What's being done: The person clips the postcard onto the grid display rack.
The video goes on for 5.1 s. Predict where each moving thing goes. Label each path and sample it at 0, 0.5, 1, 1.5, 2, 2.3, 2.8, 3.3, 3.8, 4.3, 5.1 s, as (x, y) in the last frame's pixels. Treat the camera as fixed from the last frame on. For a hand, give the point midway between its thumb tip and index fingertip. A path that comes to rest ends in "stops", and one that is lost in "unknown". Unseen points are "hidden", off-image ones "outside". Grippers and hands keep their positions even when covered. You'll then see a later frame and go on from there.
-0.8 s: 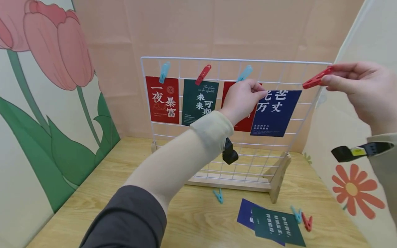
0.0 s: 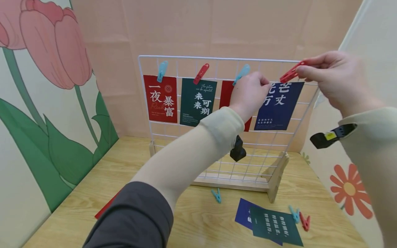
red clothespin: (293, 72) (293, 73) (294, 72) (292, 73) (292, 74) (292, 74) (290, 75) (287, 79) stops
left hand: (279, 85) (281, 87) (279, 89) (278, 86) (276, 88) (276, 86) (278, 85) (277, 84) (266, 97) (229, 138) (183, 172)
right hand: (306, 67) (305, 66) (305, 66) (302, 65) (302, 66) (302, 65) (300, 66) (296, 70) (297, 69) (304, 92) (273, 169)

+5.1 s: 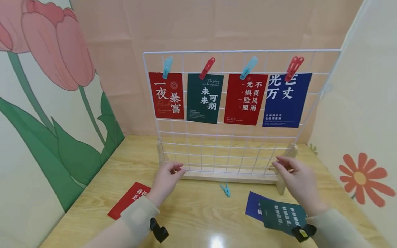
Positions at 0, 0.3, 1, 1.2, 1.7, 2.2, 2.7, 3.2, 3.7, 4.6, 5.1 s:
red postcard with characters 好事将至: (130, 201) (130, 201) (130, 201) (130, 201) (130, 201) (131, 200) (132, 200) (132, 203) (129, 207) (137, 206) (154, 195)
light blue clothespin: (306, 209) (306, 209) (306, 209) (306, 209) (306, 209) (306, 209) (306, 209) (308, 200) (306, 195) (287, 188) (266, 182)
left hand: (193, 168) (188, 181) (174, 191) (165, 189) (140, 183) (141, 188) (141, 189) (141, 188) (137, 189) (139, 185) (151, 177)
right hand: (283, 160) (292, 176) (319, 196) (315, 199) (308, 201) (310, 201) (311, 200) (312, 189) (313, 184) (298, 179) (277, 174)

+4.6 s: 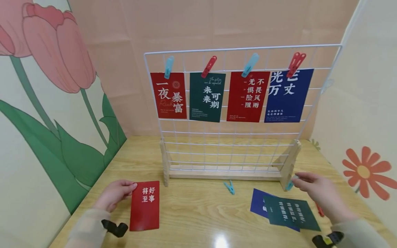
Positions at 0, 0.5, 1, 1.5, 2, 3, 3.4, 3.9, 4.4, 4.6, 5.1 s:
red postcard with characters 好事将至: (145, 205) (162, 194) (172, 184) (175, 177) (178, 170) (178, 151) (178, 148) (183, 147) stops
light blue clothespin: (292, 184) (271, 178) (255, 170) (239, 161) (225, 153) (204, 144) (196, 140) (197, 133) (197, 130) (196, 131) (193, 132)
left hand: (144, 185) (156, 177) (166, 169) (168, 161) (172, 156) (173, 139) (173, 135) (178, 134) stops
right hand: (302, 175) (281, 170) (264, 162) (248, 155) (235, 149) (212, 140) (205, 136) (204, 131) (206, 129) (206, 129) (202, 130)

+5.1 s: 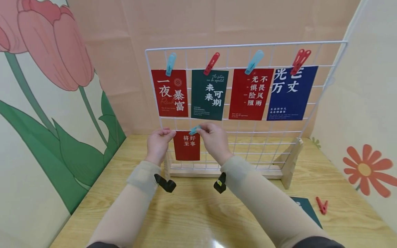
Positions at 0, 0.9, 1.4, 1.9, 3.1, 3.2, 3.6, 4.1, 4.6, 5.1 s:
dark green postcard with three lines of text: (303, 207) (303, 207) (303, 207) (303, 207) (303, 207) (303, 207) (303, 207) (310, 215) (306, 228) (305, 229)
blue postcard with two lines of text: (262, 204) (262, 204) (262, 204) (262, 204) (262, 204) (262, 204) (262, 204) (262, 204) (263, 222) (264, 229)
left hand: (181, 132) (175, 135) (183, 143) (197, 156) (243, 182) (246, 183) (257, 190) (253, 190) (239, 181) (238, 182)
right hand: (204, 128) (207, 129) (219, 142) (241, 158) (312, 181) (317, 183) (326, 194) (310, 213) (293, 213) (290, 208)

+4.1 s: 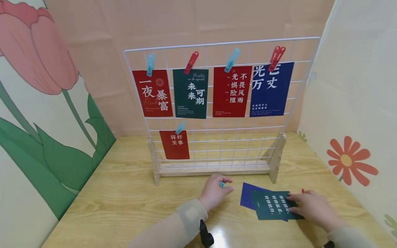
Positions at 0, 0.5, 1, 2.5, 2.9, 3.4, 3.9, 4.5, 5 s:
light blue clothespin: (222, 185) (221, 183) (221, 183) (223, 181) (223, 181) (221, 181) (215, 176) (206, 171) (202, 166)
dark green postcard with three lines of text: (277, 205) (269, 217) (266, 218) (265, 216) (265, 215) (265, 213) (261, 206) (248, 196) (235, 182)
blue postcard with two lines of text: (248, 196) (244, 216) (244, 222) (247, 225) stops
left hand: (240, 185) (227, 178) (226, 179) (228, 182) (228, 182) (227, 179) (221, 174) (213, 169) (207, 164)
right hand: (295, 205) (279, 207) (276, 201) (288, 205) (288, 206) (288, 200) (282, 186) (266, 175) (254, 163)

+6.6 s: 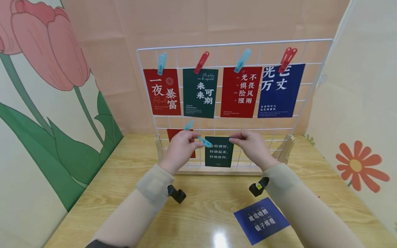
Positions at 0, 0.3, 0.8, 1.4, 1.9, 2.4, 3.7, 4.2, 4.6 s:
light blue clothespin: (205, 142) (206, 136) (206, 130) (207, 128) stops
dark green postcard with three lines of text: (219, 152) (217, 148) (215, 146) stops
left hand: (210, 141) (211, 135) (212, 129) (212, 126) (215, 125) (213, 125) (218, 126) (215, 132) (217, 139)
right hand: (237, 139) (235, 136) (233, 133) (233, 132) (233, 132) (232, 133) (233, 131) (240, 134) (249, 145)

